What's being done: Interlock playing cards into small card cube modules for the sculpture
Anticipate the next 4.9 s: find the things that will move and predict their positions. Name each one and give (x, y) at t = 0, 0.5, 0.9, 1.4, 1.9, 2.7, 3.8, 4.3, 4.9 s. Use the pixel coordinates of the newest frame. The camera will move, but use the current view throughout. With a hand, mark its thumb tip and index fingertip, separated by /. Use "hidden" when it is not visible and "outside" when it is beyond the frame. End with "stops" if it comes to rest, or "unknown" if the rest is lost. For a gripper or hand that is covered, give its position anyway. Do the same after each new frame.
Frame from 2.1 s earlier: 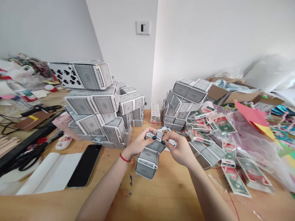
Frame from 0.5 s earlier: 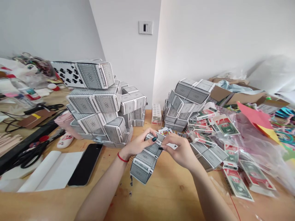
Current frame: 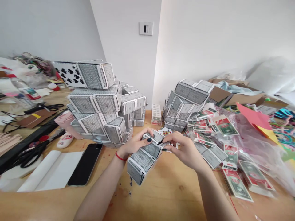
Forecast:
gray playing card box module: (145, 157) (147, 158) (147, 158) (148, 151) (148, 149) (148, 150) (151, 150) (153, 139) (155, 126)
left hand: (153, 140)/(152, 138) (153, 138)/(152, 136) (153, 137)/(151, 136) (152, 135)/(150, 134) (151, 136)/(151, 133) (152, 138)/(151, 136) (151, 135)/(149, 132) (159, 157)/(164, 157) (151, 128)/(148, 122)
right hand: (165, 146)/(163, 144) (166, 144)/(163, 141) (166, 143)/(163, 143) (163, 140)/(163, 131) (163, 141)/(162, 130) (162, 142)/(161, 131) (164, 138)/(165, 127) (168, 133)/(156, 140) (165, 136)/(166, 121)

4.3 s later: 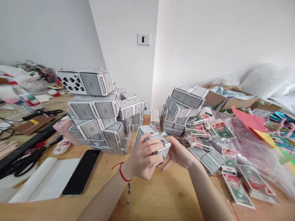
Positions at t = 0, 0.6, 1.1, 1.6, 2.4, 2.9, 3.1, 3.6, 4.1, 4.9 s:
gray playing card box module: (151, 144) (153, 131) (152, 133) (153, 133) (154, 134) (153, 134) (153, 134) (151, 134) (152, 136) (156, 142)
left hand: (157, 163)/(162, 162) (148, 133)/(147, 127) (145, 132)/(148, 125) (146, 132)/(149, 126) (147, 133)/(150, 126) (148, 133)/(150, 126) (148, 132)/(150, 126) (146, 132)/(146, 124) (150, 135)/(149, 126) (151, 136)/(154, 133)
right hand: (166, 137)/(154, 145) (163, 140)/(163, 126) (160, 148)/(159, 130) (162, 149)/(161, 130) (165, 146)/(161, 130) (162, 144)/(161, 128) (164, 143)/(161, 130) (163, 146)/(157, 137) (160, 152)/(159, 142) (161, 162)/(160, 146)

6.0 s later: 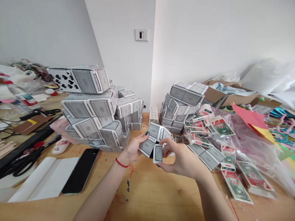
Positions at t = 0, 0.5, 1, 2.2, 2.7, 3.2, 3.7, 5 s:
gray playing card box module: (154, 141) (154, 141) (153, 140) (153, 141) (152, 139) (152, 138) (151, 137) (150, 135)
left hand: (150, 136)/(153, 134) (149, 135)/(153, 132) (150, 135)/(154, 132) (149, 135)/(153, 132) (149, 135)/(152, 131) (148, 134)/(151, 129) stops
right hand: (161, 165)/(160, 149) (162, 164)/(161, 145) (159, 160)/(159, 149) (163, 161)/(155, 149) (162, 160)/(157, 156) (160, 156)/(156, 151) (158, 154)/(155, 155) (157, 153)/(152, 156)

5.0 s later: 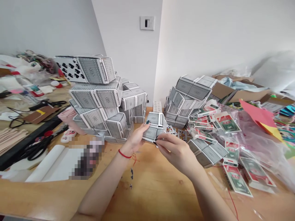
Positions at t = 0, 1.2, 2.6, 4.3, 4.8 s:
gray playing card box module: (154, 128) (153, 128) (154, 128) (155, 138) (154, 138)
right hand: (161, 145)/(156, 147) (160, 145)/(162, 123) (160, 146)/(155, 149) (161, 134)/(161, 122) (160, 136)/(156, 126)

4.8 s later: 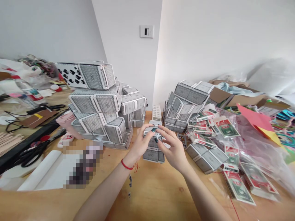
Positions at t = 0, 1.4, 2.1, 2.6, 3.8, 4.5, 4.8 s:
gray playing card box module: (154, 143) (153, 143) (156, 143) (159, 138) (161, 131) stops
left hand: (152, 132)/(154, 127) (151, 131)/(153, 127) (152, 131)/(150, 122) (154, 141)/(154, 127) (154, 138)/(155, 132) (155, 139)/(157, 128) (153, 139)/(157, 128)

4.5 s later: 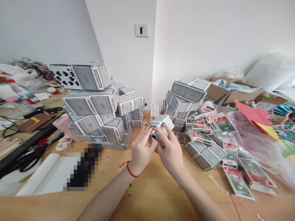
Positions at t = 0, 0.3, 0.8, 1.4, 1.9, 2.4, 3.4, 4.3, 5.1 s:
gray playing card box module: (159, 130) (160, 130) (161, 130) (159, 129) (159, 131) (160, 131) (161, 130) (154, 138) (156, 135)
left hand: (152, 139)/(154, 128) (151, 138)/(154, 127) (153, 137)/(156, 127) (149, 137)/(152, 132) (150, 138)/(154, 129) (154, 138)/(156, 130) (155, 139)/(157, 131) (150, 131)/(148, 121) (154, 138)/(151, 125)
right hand: (158, 139)/(155, 129) (159, 139)/(155, 129) (161, 138)/(157, 128) (158, 140)/(153, 130) (159, 140)/(155, 129) (160, 137)/(157, 130) (159, 137)/(158, 130) (161, 137)/(161, 125) (163, 143)/(160, 125)

